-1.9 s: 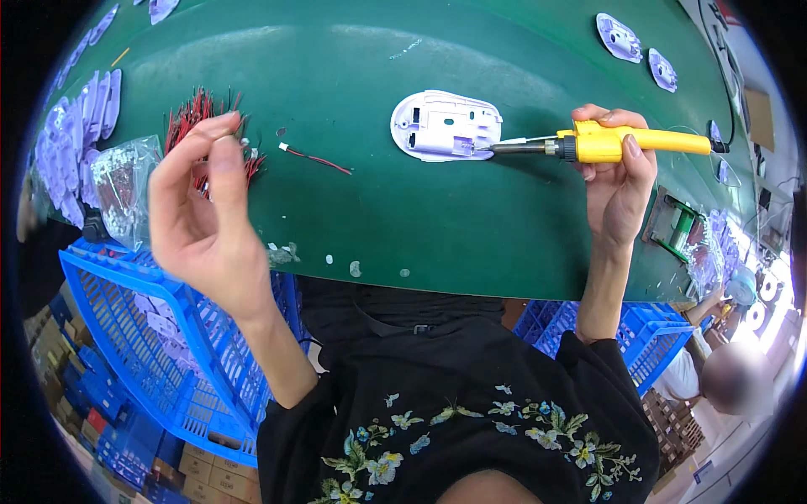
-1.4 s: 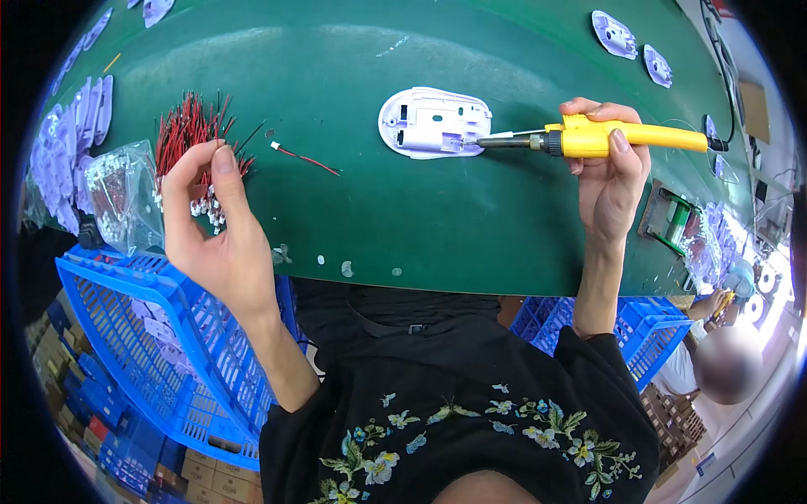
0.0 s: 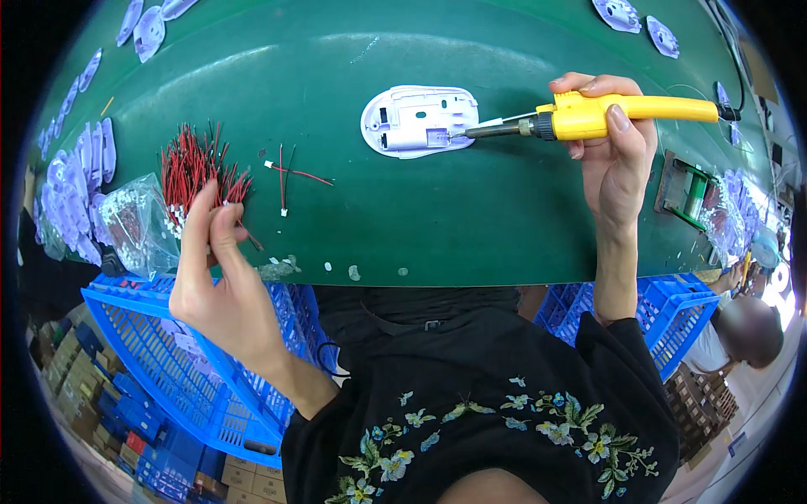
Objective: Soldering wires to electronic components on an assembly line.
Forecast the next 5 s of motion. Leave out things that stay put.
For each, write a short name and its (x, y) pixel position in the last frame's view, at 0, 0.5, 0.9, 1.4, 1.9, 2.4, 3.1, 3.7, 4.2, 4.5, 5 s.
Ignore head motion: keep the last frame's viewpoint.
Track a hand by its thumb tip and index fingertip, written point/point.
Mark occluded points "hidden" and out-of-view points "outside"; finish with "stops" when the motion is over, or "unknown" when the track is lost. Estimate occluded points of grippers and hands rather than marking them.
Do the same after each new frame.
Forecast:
yellow soldering iron: (586, 117) (580, 115) (580, 115) (584, 116) (603, 115) (567, 72) (478, 24) (476, 31) (477, 36) (486, 40) (594, 18)
lavender mouse shell: (420, 121) (420, 121) (420, 121) (420, 121) (420, 121) (406, 133) (413, 141) stops
red and black wire with white plug: (230, 214) (409, 182) (423, 175) (422, 173) (423, 172) (374, 193) (360, 175) (361, 176) (363, 177) (364, 178) (412, 78)
left hand: (224, 208)/(219, 184) (418, 182)/(407, 176) (421, 171)/(411, 169) (422, 171)/(414, 167) (424, 167)/(416, 164) (385, 171)/(372, 173) (372, 158)/(359, 164) (372, 157)/(360, 163) unknown
right hand: (612, 107)/(585, 84) (604, 106)/(580, 83) (603, 106)/(582, 83) (607, 109)/(584, 86) (634, 109)/(602, 85) (604, 48)/(558, 32) outside/(465, 3) outside/(461, 3) (485, 3)/(461, 4) (496, 7)/(468, 7) (629, 1)/outside

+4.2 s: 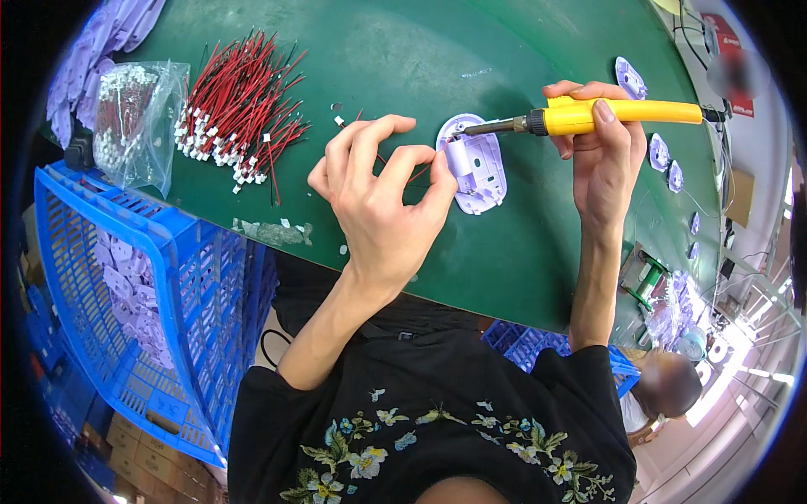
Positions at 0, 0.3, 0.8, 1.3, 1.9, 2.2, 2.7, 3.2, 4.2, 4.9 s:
yellow soldering iron: (576, 117) (580, 123) (650, 143) (665, 215) (664, 232) (664, 233) (655, 229) (649, 221) (634, 213) (639, 230)
lavender mouse shell: (472, 164) (472, 164) (472, 164) (472, 164) (563, 109) (641, 70) (641, 70) (549, 42) hidden hidden
red and black wire with white plug: (421, 177) (422, 178) (519, 120) (618, 71) (618, 71) (618, 71) (618, 71) outside hidden hidden
red and black wire with white plug: (367, 142) (367, 142) (367, 142) (367, 142) (367, 142) (367, 142) (367, 142) (367, 142) (367, 142) (348, 131)
right hand: (598, 101)/(576, 88) (603, 108)/(580, 93) (677, 144)/(656, 119) (678, 216)/(668, 199) (678, 234)/(667, 214) (675, 231)/(665, 211) (668, 229)/(656, 208) (661, 222)/(648, 202) (647, 211)/(632, 192) (656, 231)/(634, 210)

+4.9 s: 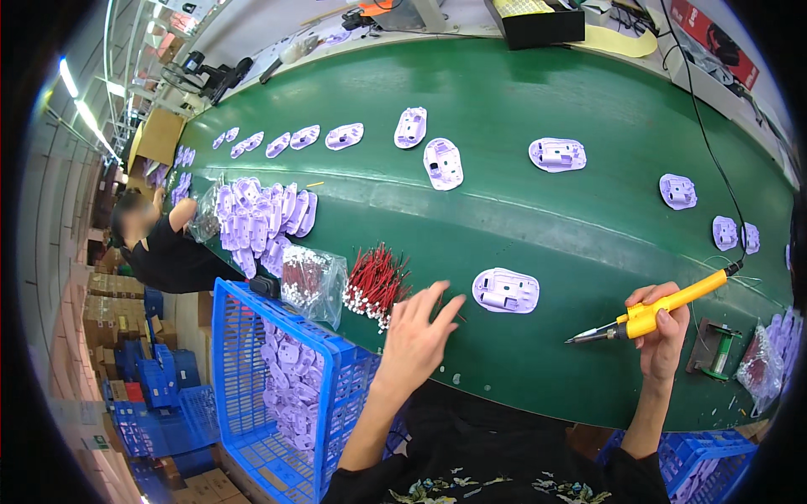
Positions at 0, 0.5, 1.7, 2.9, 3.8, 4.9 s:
yellow soldering iron: (652, 314) (649, 309) (631, 266) (597, 256) (603, 258) (596, 263)
red and black wire with white plug: (430, 302) (422, 299) (488, 313) (498, 308) (512, 318) (513, 317)
left hand: (456, 324)/(462, 301) (432, 307)/(431, 301) (486, 318)/(485, 308) (498, 316)/(495, 310) (513, 317)/(508, 312) (515, 319)/(512, 314)
right hand: (663, 308)/(649, 298) (659, 303)/(648, 293) (652, 248)/(629, 239) (611, 234)/(591, 233) (614, 237)/(600, 233) (603, 243)/(588, 242)

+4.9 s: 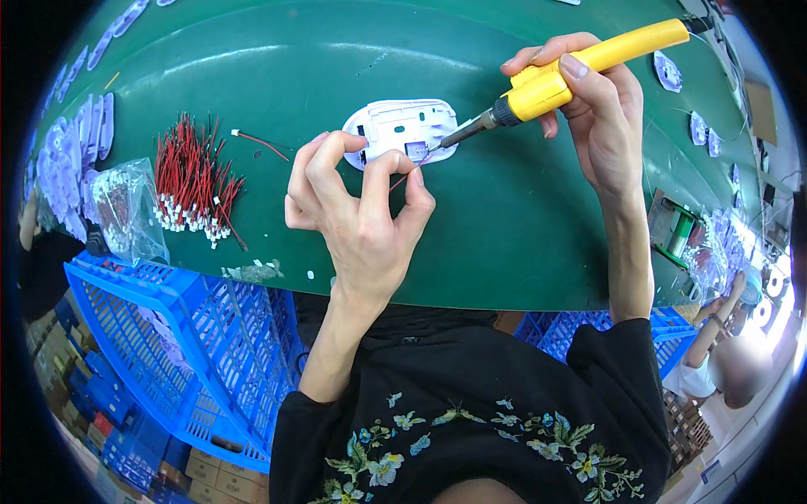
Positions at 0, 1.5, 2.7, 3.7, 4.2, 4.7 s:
yellow soldering iron: (549, 87) (548, 97) (606, 77) (467, 40) (454, 51) (459, 47)
red and black wire with white plug: (403, 178) hidden (431, 203) (346, 144) stops
right hand: (566, 56)/(532, 54) (573, 72)/(536, 58) (643, 67)/(593, 37) (481, 2)/(454, 17) (468, 15)/(446, 16) (472, 11)/(452, 13)

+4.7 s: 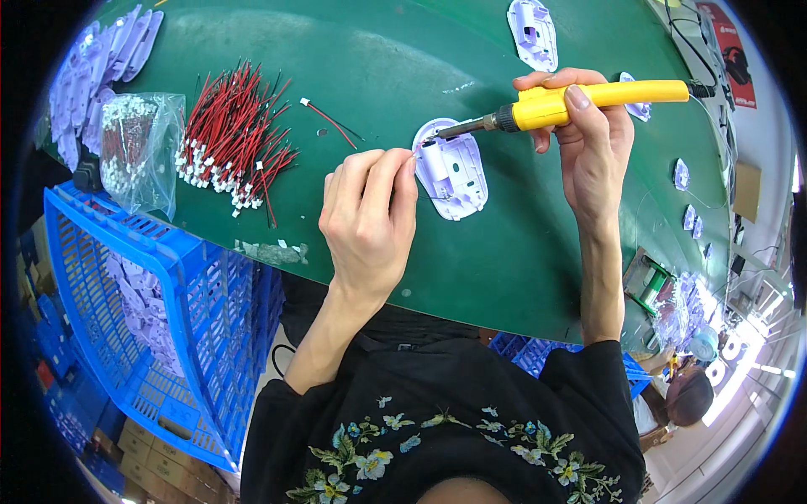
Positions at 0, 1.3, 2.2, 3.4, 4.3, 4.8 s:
yellow soldering iron: (549, 107) (647, 140) (689, 306) (618, 264) stops
red and black wire with white plug: (416, 150) (401, 175) hidden hidden hidden hidden
thin silver solder wire: hidden hidden (653, 162) (653, 162) (656, 166) (637, 189)
left hand: (403, 162)/(402, 153) (400, 187)/(394, 163) (84, 330)/(71, 305) (304, 288)/(305, 259) (427, 240)/(445, 218) (493, 190)/(504, 167)
right hand: (570, 85)/(547, 76) (662, 151)/(638, 111) (698, 285)/(681, 281) (624, 238)/(624, 226) (669, 201)/(679, 186) (646, 223)/(639, 222)

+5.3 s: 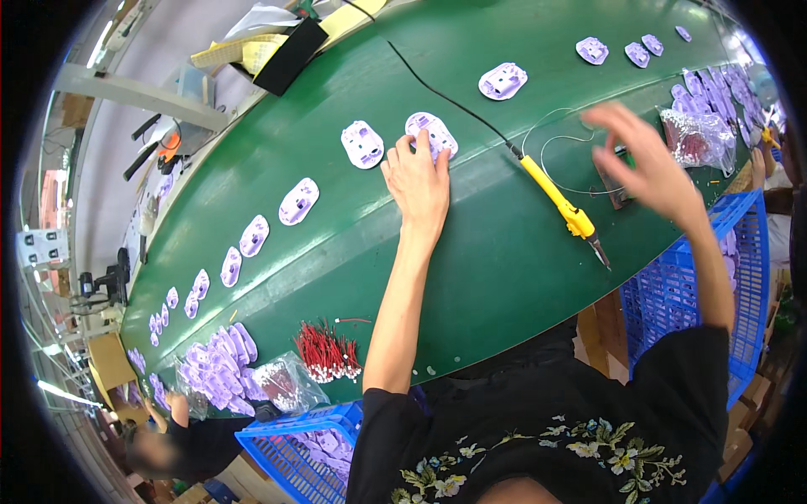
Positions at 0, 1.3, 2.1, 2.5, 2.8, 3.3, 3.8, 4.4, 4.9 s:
black plastic case: (266, 411) hidden hidden hidden hidden hidden hidden (243, 416) (227, 437)
left hand: (445, 151)/(423, 131) (418, 340)/(398, 317) (447, 342)/(442, 338) (600, 425)/(591, 404) (544, 500)/(535, 481) (479, 484)/(446, 482) (420, 470)/(412, 472) (443, 472)/(431, 470) (442, 474)/(427, 471)
right hand: (605, 158)/(596, 125) (609, 398)/(604, 389) (591, 483)/(590, 481) outside/(686, 499) unknown

